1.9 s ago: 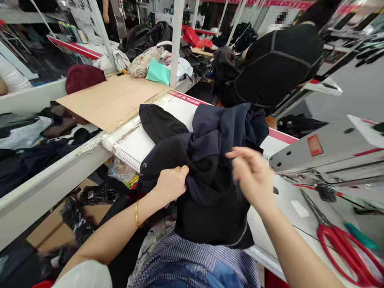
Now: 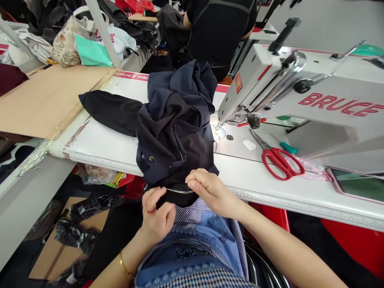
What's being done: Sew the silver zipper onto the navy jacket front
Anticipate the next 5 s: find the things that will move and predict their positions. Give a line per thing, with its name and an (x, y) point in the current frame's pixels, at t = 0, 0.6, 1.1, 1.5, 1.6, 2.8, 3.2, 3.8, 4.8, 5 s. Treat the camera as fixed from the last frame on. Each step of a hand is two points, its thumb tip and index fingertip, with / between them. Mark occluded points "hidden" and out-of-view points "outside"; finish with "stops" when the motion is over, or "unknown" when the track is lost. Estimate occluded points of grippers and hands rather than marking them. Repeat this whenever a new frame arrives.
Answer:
navy jacket with black lining and silver zipper: (173, 136) (175, 135) (178, 140) (181, 134) (176, 141) (172, 135) (173, 135) (170, 137) (173, 139) (173, 139)
left hand: (169, 204)/(174, 206) (156, 206)/(162, 212) (157, 173)/(170, 188) unknown
right hand: (189, 181)/(191, 191) (172, 200)/(172, 194) (187, 210)/(183, 215) (193, 217)/(192, 223) (184, 224)/(184, 228) (175, 219)/(173, 218) (174, 217)/(174, 216) (174, 210)/(176, 211) (182, 204)/(184, 213) (183, 207)/(183, 216)

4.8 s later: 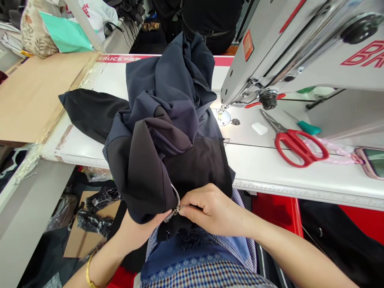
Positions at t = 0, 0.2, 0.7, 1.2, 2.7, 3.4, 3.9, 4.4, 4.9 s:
left hand: (169, 211)/(166, 200) (168, 212)/(167, 201) (154, 224)/(155, 227) (148, 221)/(154, 216) (160, 235)/(166, 230) (162, 255)/(170, 244) (165, 224)/(165, 229) (164, 226)/(168, 219) (172, 207)/(175, 205)
right hand: (181, 208)/(184, 216) (181, 210)/(183, 218) (172, 225)/(169, 215) (167, 228)/(163, 228) (171, 236)/(166, 234) (175, 237)/(164, 230) (173, 228)/(177, 229) (171, 222)/(176, 212) (177, 218)/(183, 228)

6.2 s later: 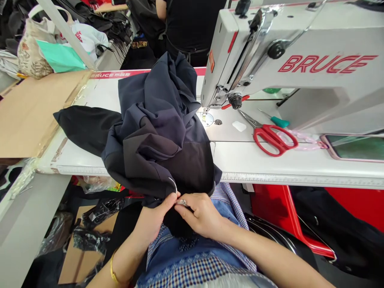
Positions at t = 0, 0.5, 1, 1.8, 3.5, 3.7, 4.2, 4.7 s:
navy jacket with black lining and silver zipper: (157, 136) (158, 139) (159, 138) (160, 136) hidden hidden hidden (157, 146)
left hand: (171, 196)/(171, 193) (171, 211)/(173, 227) (172, 206)/(176, 210) (173, 204)/(172, 195) unknown
right hand: (178, 203)/(184, 214) (177, 211)/(176, 213) (181, 205)/(176, 206) (177, 207)/(183, 214) unknown

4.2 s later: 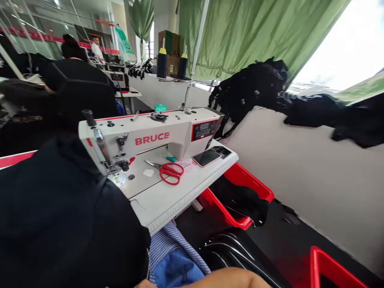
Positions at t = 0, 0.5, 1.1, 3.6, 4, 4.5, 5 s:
navy jacket with black lining and silver zipper: hidden (34, 261) (37, 255) (47, 242) (46, 249) (43, 250) (47, 249)

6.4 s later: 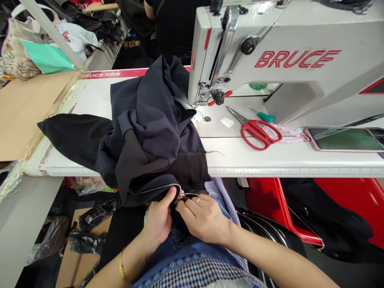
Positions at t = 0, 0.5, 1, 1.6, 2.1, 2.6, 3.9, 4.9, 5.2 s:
left hand: (178, 189)/(179, 187) (179, 189)/(181, 187) (175, 180)/(178, 185) (165, 192)/(165, 191) (149, 189)/(149, 197) unknown
right hand: (183, 212)/(183, 213) (187, 199)/(185, 193) (181, 218)/(185, 221) (185, 199)/(177, 192) (197, 187)/(191, 183) (167, 218)/(172, 229) (162, 210)/(172, 219) (167, 210)/(176, 218) (162, 215)/(175, 220)

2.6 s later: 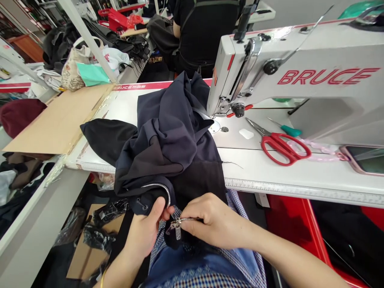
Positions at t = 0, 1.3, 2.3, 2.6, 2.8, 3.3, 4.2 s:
right hand: (183, 220)/(188, 233) (177, 213)/(187, 223) (183, 214)/(191, 222) (178, 218)/(190, 224) (178, 216)/(189, 222) (182, 213)/(192, 221) (179, 220)/(191, 228)

